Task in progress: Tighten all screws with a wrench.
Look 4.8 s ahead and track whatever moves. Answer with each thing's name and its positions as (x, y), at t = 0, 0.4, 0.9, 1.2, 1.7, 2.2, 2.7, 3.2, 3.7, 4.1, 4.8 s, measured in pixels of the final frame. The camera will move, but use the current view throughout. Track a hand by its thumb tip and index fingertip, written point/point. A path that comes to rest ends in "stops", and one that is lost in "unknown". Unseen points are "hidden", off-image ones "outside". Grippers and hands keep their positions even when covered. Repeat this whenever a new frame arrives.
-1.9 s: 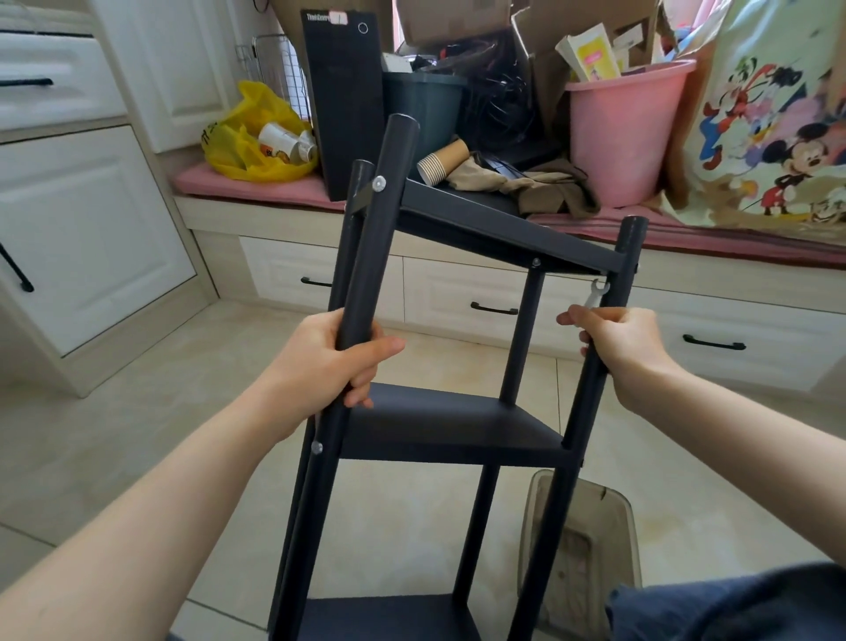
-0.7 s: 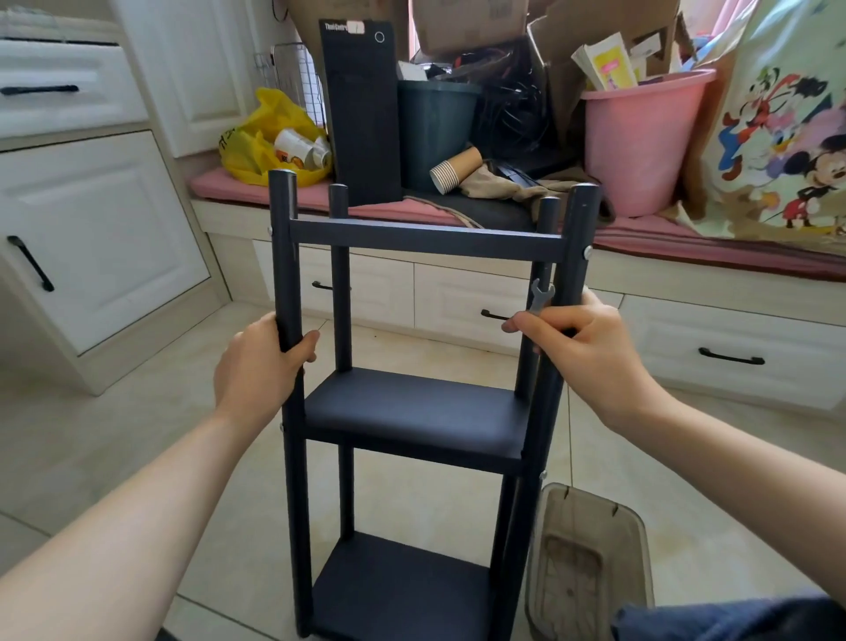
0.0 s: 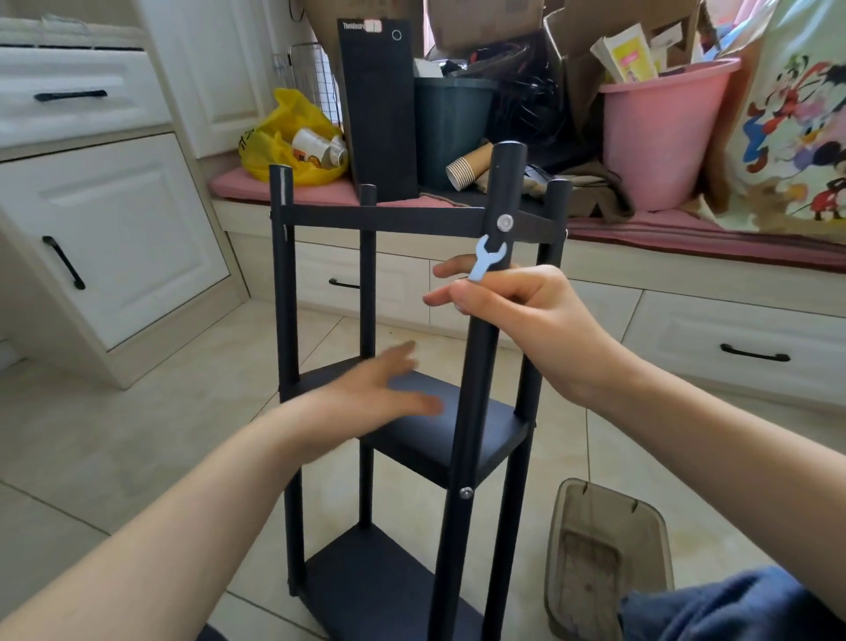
black three-tier shelf rack: (416, 426) (401, 406) (473, 417) (493, 432) (464, 418) (477, 449) (488, 449) (489, 450) (486, 445) stops
small silver wrench: (482, 266) (471, 261) (476, 228) (455, 221) (480, 257) (474, 247) (490, 233) (479, 233) (468, 230) (457, 223) (476, 226)
left hand: (447, 399)/(424, 337) (507, 379)/(487, 402) (520, 371)/(489, 395) (508, 370)/(470, 396) (459, 345)/(420, 373) (483, 374)/(439, 406) (486, 371)/(437, 399) (483, 373)/(433, 404) (480, 371)/(426, 398) (475, 378)/(423, 401) (478, 374)/(431, 398)
right hand: (454, 289)/(431, 296) (439, 281)/(427, 304) (435, 254)/(445, 299) (424, 246)/(404, 265) (469, 267)/(471, 323) (471, 266)/(465, 301) (485, 242)/(466, 281) (474, 247)/(470, 288) (458, 241)/(457, 290) (441, 226)/(456, 265) (469, 235)/(465, 283)

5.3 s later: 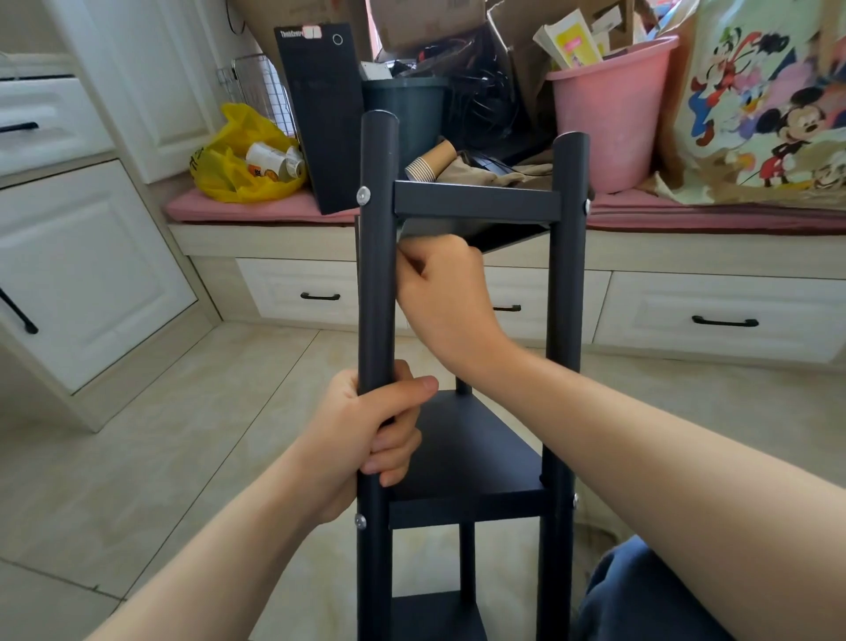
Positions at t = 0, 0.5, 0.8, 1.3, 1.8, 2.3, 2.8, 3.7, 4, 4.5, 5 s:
black three-tier shelf rack: (452, 453) (454, 454) (451, 454) (450, 454) (446, 459) (423, 446) (398, 440) (435, 426) (447, 424) (438, 423) (437, 419)
small silver wrench: (399, 231) (406, 229) (416, 233) (406, 231) (395, 230) (425, 254) (492, 258) (515, 238) (511, 228) (470, 264) (444, 254)
left hand: (450, 388)/(386, 416) (455, 393)/(391, 420) (437, 386)/(389, 423) (442, 389)/(388, 419) (438, 397)/(378, 430) (401, 374)/(356, 405) (374, 364)/(323, 391) (377, 336)/(355, 366) (379, 325)/(371, 348) (353, 322)/(349, 348) (352, 352)/(280, 295)
right hand: (387, 248)/(408, 292) (395, 242)/(408, 284) (406, 240)/(411, 287) (393, 241)/(413, 296) (384, 241)/(390, 279) (409, 273)/(404, 309) (474, 274)/(458, 305) (486, 259)/(469, 291) (478, 254)/(461, 278) (444, 291)/(427, 306) (424, 284)/(398, 297)

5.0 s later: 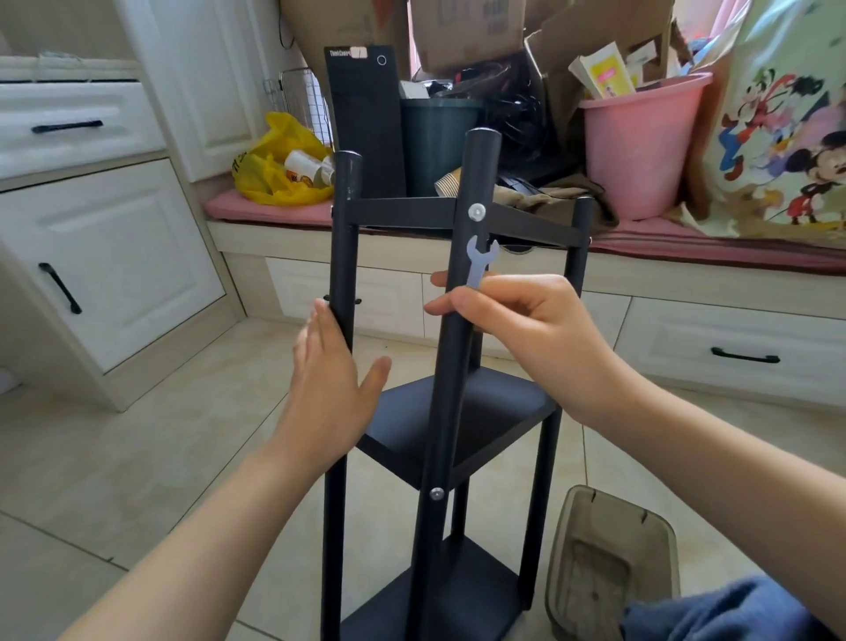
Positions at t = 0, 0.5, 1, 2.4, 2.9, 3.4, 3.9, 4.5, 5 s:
black three-tier shelf rack: (456, 420) (447, 417) (449, 426) (455, 432) (455, 436) (443, 434) (439, 432) (430, 433) (418, 439)
small silver wrench: (477, 268) (456, 263) (444, 263) (429, 244) (429, 242) (421, 242) (414, 241) (405, 245) (389, 240)
left hand: (380, 352)/(318, 295) (444, 335)/(462, 363) (442, 339)/(443, 384) (404, 321)/(412, 376) (406, 324)/(409, 380) (396, 318)/(399, 374) (389, 318)/(395, 375) (372, 320)/(378, 377) (365, 312)/(369, 380)
right hand: (457, 294)/(432, 304) (440, 288)/(417, 301) (424, 292)/(401, 306) (422, 261)/(414, 300) (423, 256)/(423, 289) (408, 249)/(404, 282) (406, 253)/(407, 294) (399, 257)/(394, 291) (377, 246)/(388, 279)

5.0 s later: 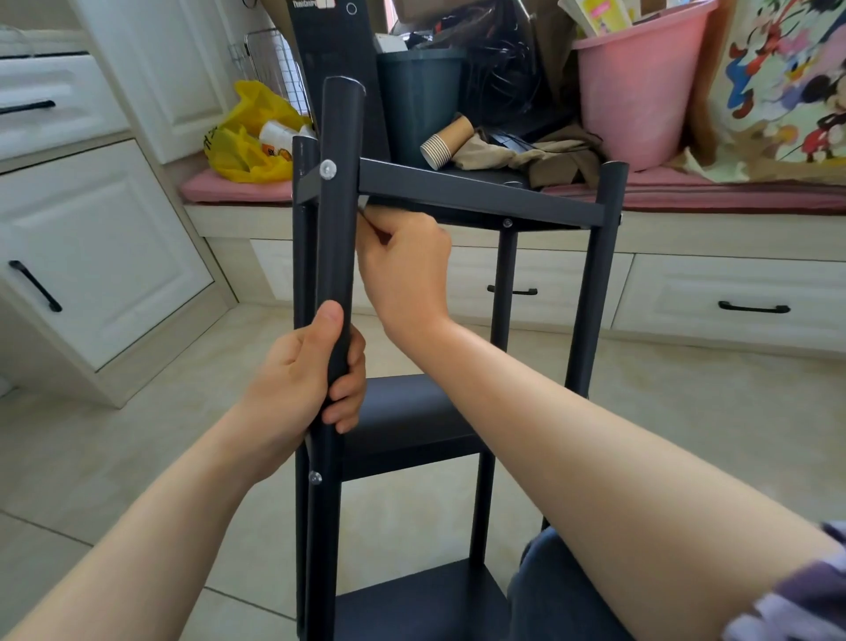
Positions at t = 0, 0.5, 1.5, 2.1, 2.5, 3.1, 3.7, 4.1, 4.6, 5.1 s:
black three-tier shelf rack: (410, 423) (420, 419) (418, 423) (419, 423) (432, 420) (444, 412) (443, 407) (455, 397) (445, 401) (439, 402)
small silver wrench: (362, 202) (375, 213) hidden hidden (425, 247) (425, 225) (437, 216) (469, 210) (472, 285) (515, 409)
left hand: (340, 286)/(353, 362) (348, 283)/(361, 358) (353, 303)/(367, 368) (361, 302)/(374, 365) (361, 302)/(374, 362) (441, 331)/(427, 344) (394, 370)/(373, 367) (463, 463)/(442, 462) (448, 432)/(442, 445) (442, 424)/(438, 438)
right hand: (351, 212)/(364, 247) (367, 229)/(379, 272) (370, 220)/(373, 259) (370, 228)/(372, 262) (408, 268)/(394, 295) (404, 260)/(382, 279) (416, 248)/(394, 257) (442, 240)/(419, 248) (460, 306)/(445, 325) (509, 421)/(496, 449)

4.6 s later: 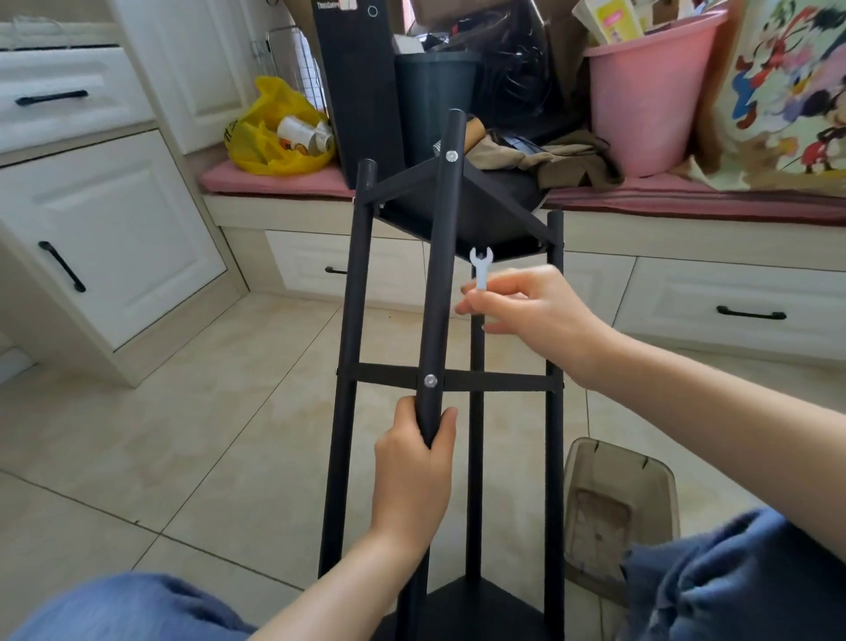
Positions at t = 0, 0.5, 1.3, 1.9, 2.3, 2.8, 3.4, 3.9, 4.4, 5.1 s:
black three-tier shelf rack: (452, 379) (447, 379) (464, 390) (468, 388) (461, 393) (463, 396) (455, 398) (464, 399) (469, 400) (477, 403)
small silver wrench: (481, 274) (515, 389) (441, 411) (437, 398) (423, 404) (417, 402) (416, 413) (426, 409) (422, 404) (438, 412)
left hand: (454, 407)/(448, 418) (449, 398)/(444, 411) (423, 400)/(430, 428) (422, 392)/(426, 421) (413, 398)/(410, 429) (394, 399)/(402, 438) (383, 399)/(395, 443) (399, 401)/(407, 442) (405, 404)/(413, 439) (416, 404)/(421, 439)
right hand: (469, 292)/(455, 309) (510, 399)/(496, 424) (441, 422)/(431, 455) (428, 403)/(429, 433) (416, 410)/(409, 437) (412, 404)/(406, 425) (416, 426)/(410, 444) (427, 418)/(420, 439) (415, 410)/(409, 429) (438, 422)/(426, 437)

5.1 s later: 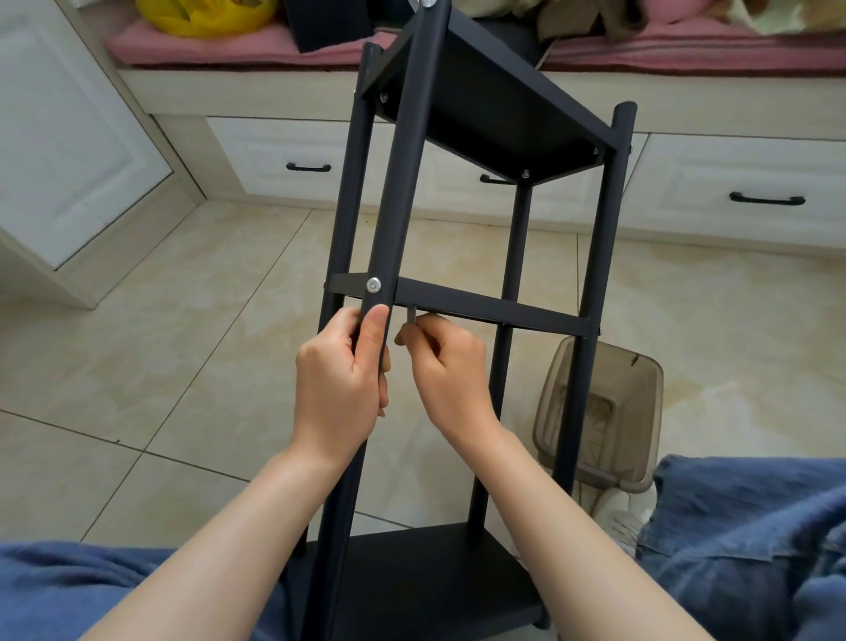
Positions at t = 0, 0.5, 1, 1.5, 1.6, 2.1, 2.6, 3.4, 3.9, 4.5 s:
black three-tier shelf rack: (455, 301) (458, 304) (458, 305) (451, 304) (446, 301) (439, 294) (447, 296) (388, 288) (381, 290) (379, 287)
small silver wrench: (411, 316) (404, 316) (394, 311) (392, 315) (407, 322) (574, 298) (577, 246) (477, 166) (362, 173) (287, 178)
left hand: (378, 304)/(387, 346) (380, 306)/(390, 347) (376, 307)/(382, 351) (364, 305)/(373, 350) (360, 301)/(367, 348) (380, 310)/(366, 334) (374, 312)/(359, 339) (272, 305)/(277, 310) (300, 284)/(276, 247) (444, 329)/(421, 274)
right hand: (411, 327)/(398, 344) (404, 325)/(393, 343) (388, 319)/(383, 350) (388, 325)/(379, 343) (401, 334)/(391, 347) (578, 307)/(556, 328) (577, 252)/(568, 269) (489, 183)/(468, 218) (381, 186)/(356, 225) (303, 192)/(281, 218)

